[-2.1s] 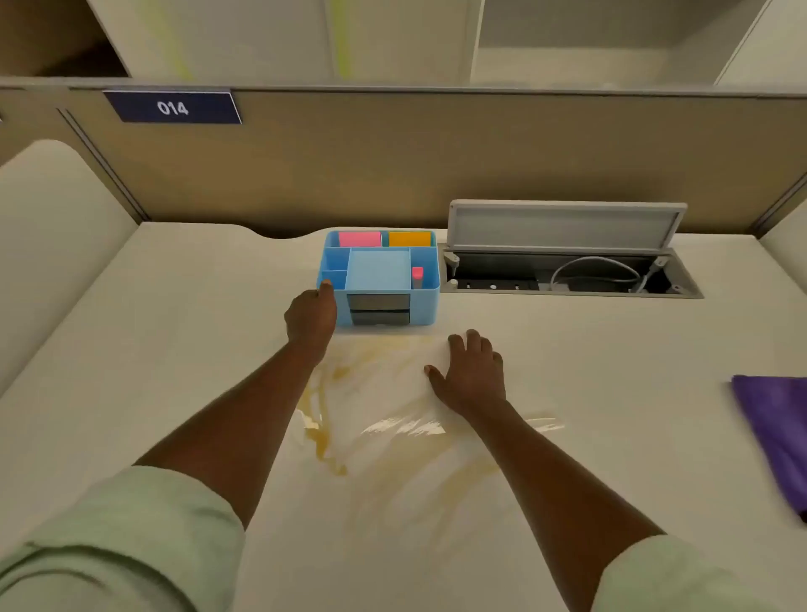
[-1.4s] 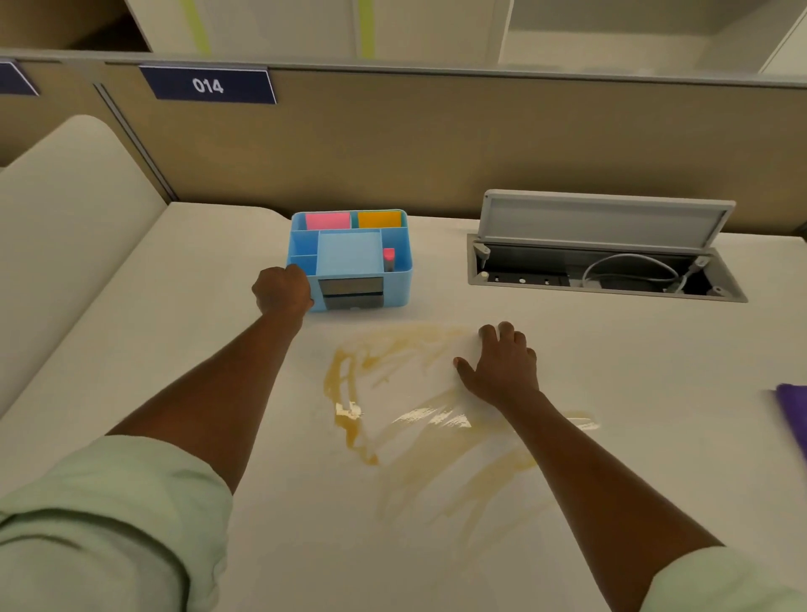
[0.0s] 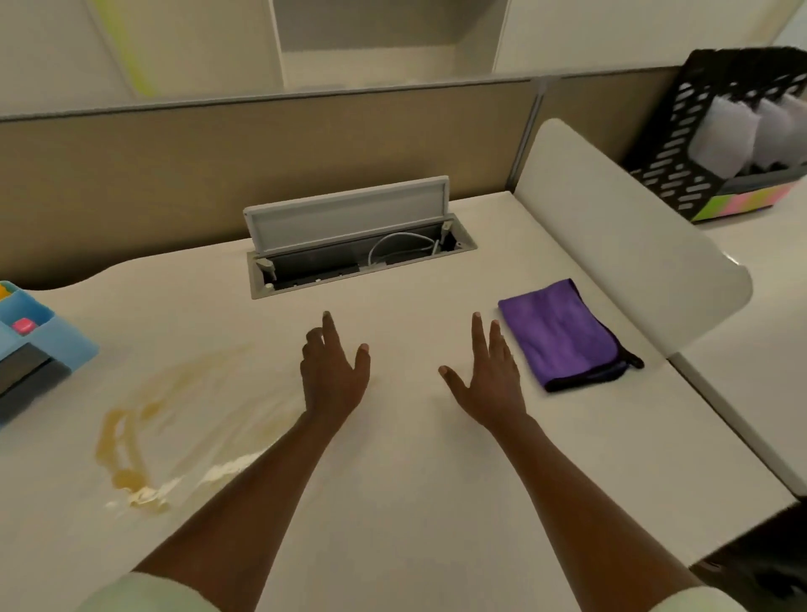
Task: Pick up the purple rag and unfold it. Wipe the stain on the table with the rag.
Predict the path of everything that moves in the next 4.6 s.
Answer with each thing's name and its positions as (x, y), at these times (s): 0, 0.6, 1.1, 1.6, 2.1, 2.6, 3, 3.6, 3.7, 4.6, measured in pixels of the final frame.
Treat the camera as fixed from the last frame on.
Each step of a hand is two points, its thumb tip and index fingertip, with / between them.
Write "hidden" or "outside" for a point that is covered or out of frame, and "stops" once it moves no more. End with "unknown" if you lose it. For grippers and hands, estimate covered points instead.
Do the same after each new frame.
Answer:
purple rag with black trim: (565, 334) (546, 331) (522, 337) (482, 359) (406, 423) (371, 469) (382, 460) (413, 410) (384, 451) (407, 375)
left hand: (372, 345)/(336, 319) (521, 353)/(515, 354) (542, 315)/(530, 342) (489, 349)/(484, 332) (358, 427)/(365, 399) (277, 490)/(252, 466) (123, 560)/(97, 534) (119, 569)/(91, 534) (115, 570)/(89, 536) (122, 609)/(97, 574)
right hand: (448, 365)/(490, 315) (536, 383)/(570, 334) (561, 355)/(570, 375) (508, 328)/(475, 345) (398, 418)/(373, 413) (359, 454)/(400, 394) (270, 484)/(312, 418) (309, 433)/(323, 390) (284, 482)/(295, 432) (337, 396)/(338, 359)

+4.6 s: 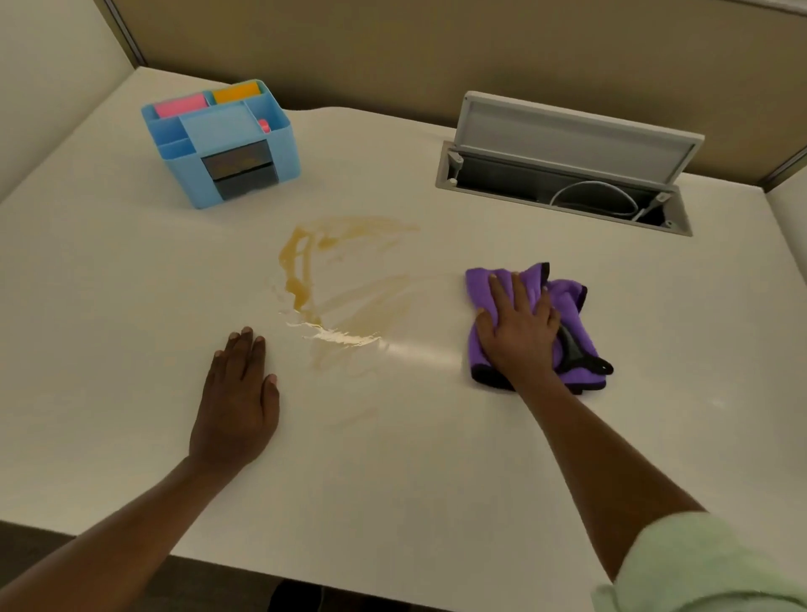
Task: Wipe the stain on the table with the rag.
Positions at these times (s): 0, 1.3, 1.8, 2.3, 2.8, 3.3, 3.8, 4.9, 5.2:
purple rag with black trim: (531, 329) (397, 441) (390, 432) (410, 414) (407, 376) (449, 382) (516, 377) (553, 420) (602, 356)
left hand: (267, 378)/(255, 344) (260, 379)/(251, 342) (255, 381)/(244, 343) (259, 380)/(245, 343) (263, 380)/(247, 345) (263, 382)/(244, 346) (406, 443)/(407, 397) (422, 444)/(419, 397) (423, 444)/(419, 398)
right hand: (484, 308)/(497, 276) (339, 453)/(336, 397) (343, 445)/(334, 389) (353, 428)/(350, 372) (357, 389)/(364, 340) (397, 381)/(407, 334) (463, 375)/(477, 331) (500, 404)/(512, 358) (551, 333)/(569, 302)

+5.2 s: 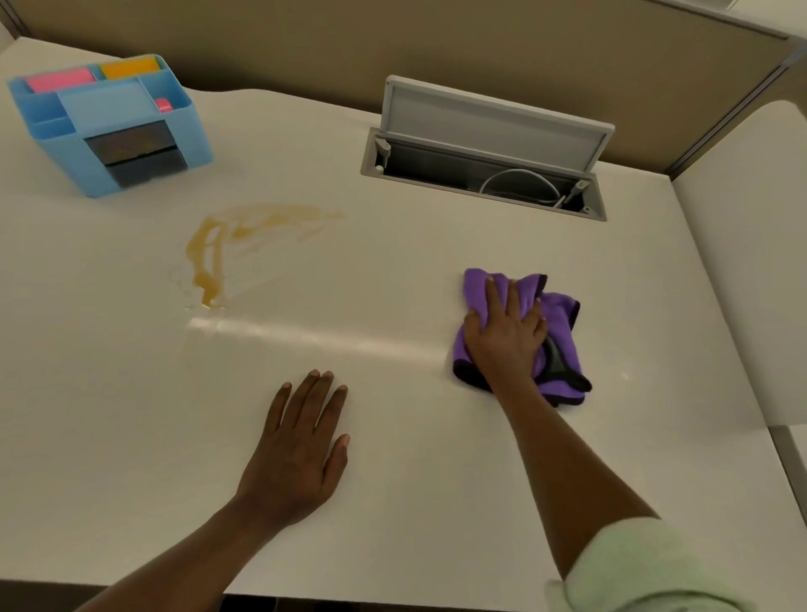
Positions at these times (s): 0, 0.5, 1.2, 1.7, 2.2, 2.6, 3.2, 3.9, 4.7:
purple rag with black trim: (520, 337) (524, 340) (434, 304) (400, 255) (365, 232) (368, 220) (371, 210) (323, 303) (320, 207)
left hand: (339, 436)/(337, 389) (341, 437)/(339, 391) (335, 430)/(336, 391) (180, 334)/(171, 304) (133, 308)/(125, 282) stops
right hand: (471, 317)/(489, 286) (482, 313)/(504, 284) (389, 300)/(403, 264) (355, 241)/(372, 211) (318, 230)/(327, 198) (327, 209)/(322, 184) (316, 199)/(338, 170) (282, 304)/(276, 267) (276, 195)/(280, 164)

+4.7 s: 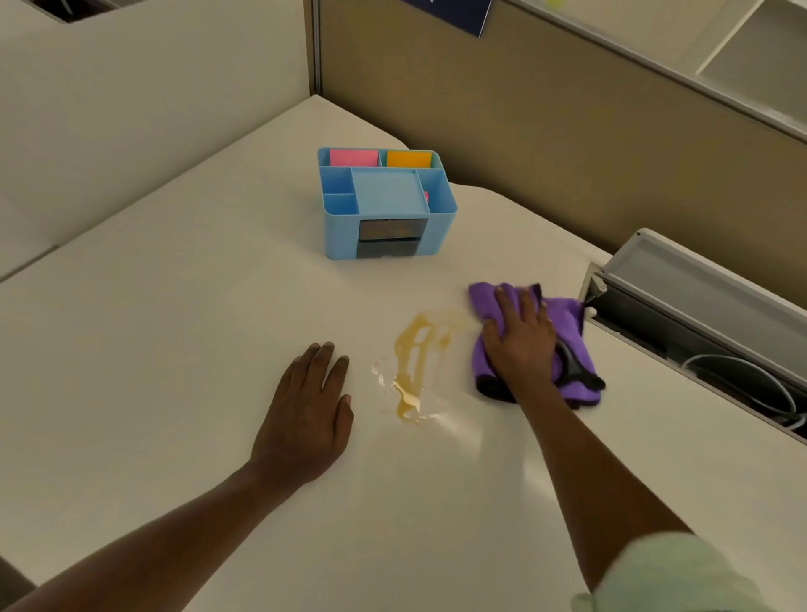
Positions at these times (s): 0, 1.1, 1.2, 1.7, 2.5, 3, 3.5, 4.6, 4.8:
purple rag with black trim: (533, 344) (442, 358) (450, 427) (421, 429) (518, 429) (472, 361) (504, 441) (480, 604) (578, 499)
left hand: (339, 395)/(337, 359) (330, 395)/(333, 360) (322, 401)/(327, 365) (297, 415)/(303, 371) (296, 415)/(301, 370) (297, 414)/(299, 368) (288, 416)/(293, 372) (285, 424)/(283, 378) (284, 436)/(281, 388)
right hand: (493, 316)/(506, 285) (399, 355)/(401, 317) (404, 414)/(400, 370) (380, 427)/(381, 378) (469, 397)/(478, 358) (428, 337)/(441, 303) (455, 409)/(455, 368) (417, 605)/(410, 529) (530, 463)/(541, 417)

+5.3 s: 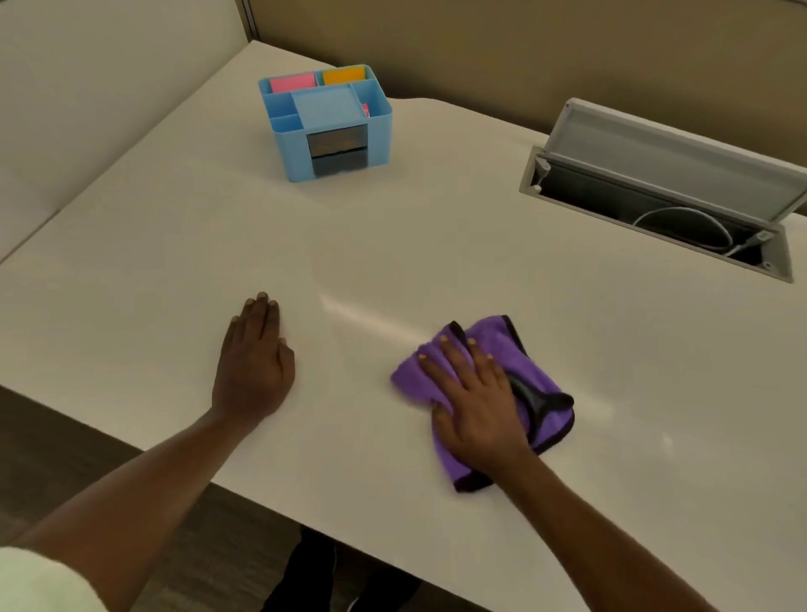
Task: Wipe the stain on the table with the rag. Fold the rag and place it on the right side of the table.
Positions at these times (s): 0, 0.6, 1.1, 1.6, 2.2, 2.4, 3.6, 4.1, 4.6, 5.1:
purple rag with black trim: (485, 399) (513, 371) (564, 355) (543, 269) (357, 276) (381, 287) (424, 408) (424, 418) (427, 421) (556, 385)
left hand: (278, 344)/(269, 311) (282, 341)/(269, 311) (284, 296)/(277, 275) (286, 298)/(281, 272) (250, 302)/(253, 290) (230, 316)/(223, 295) (319, 341)/(309, 324) (395, 382)/(354, 337) (411, 396)/(396, 366) (578, 381)/(579, 345)
right hand: (438, 384)/(433, 338) (462, 351)/(469, 308) (523, 319)/(537, 284) (489, 219)/(506, 199) (300, 268)/(302, 232) (314, 267)/(314, 232) (344, 363)/(366, 330) (444, 405)/(489, 386) (476, 403)/(487, 418) (676, 379)/(698, 347)

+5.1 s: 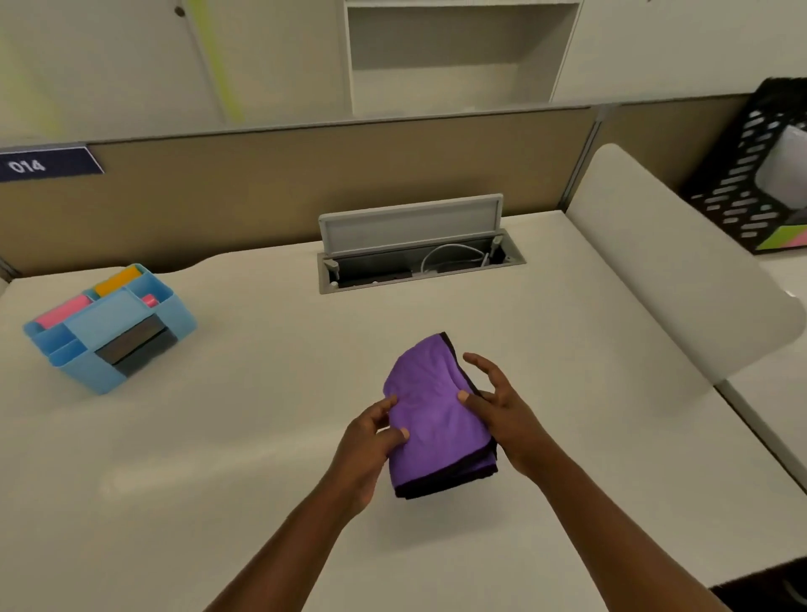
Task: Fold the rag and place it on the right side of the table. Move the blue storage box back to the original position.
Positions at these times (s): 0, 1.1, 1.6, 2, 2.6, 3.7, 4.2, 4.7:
blue storage box: (112, 328) (112, 328) (112, 328) (112, 328) (112, 328) (178, 293) hidden hidden
purple rag with black trim: (439, 418) (576, 345) (596, 344) (598, 332) stops
left hand: (406, 429)/(399, 398) (589, 349)/(568, 314) (539, 336)/(518, 311) (364, 360)/(342, 342) (84, 386)/(58, 395) (117, 323)/(112, 330) unknown
right hand: (458, 390)/(462, 358) (611, 335)/(617, 310) (574, 329)/(587, 309) (415, 359)/(423, 332) (251, 396)/(260, 360) (257, 397)/(267, 366) (255, 396)/(266, 364) (256, 395)/(264, 360)

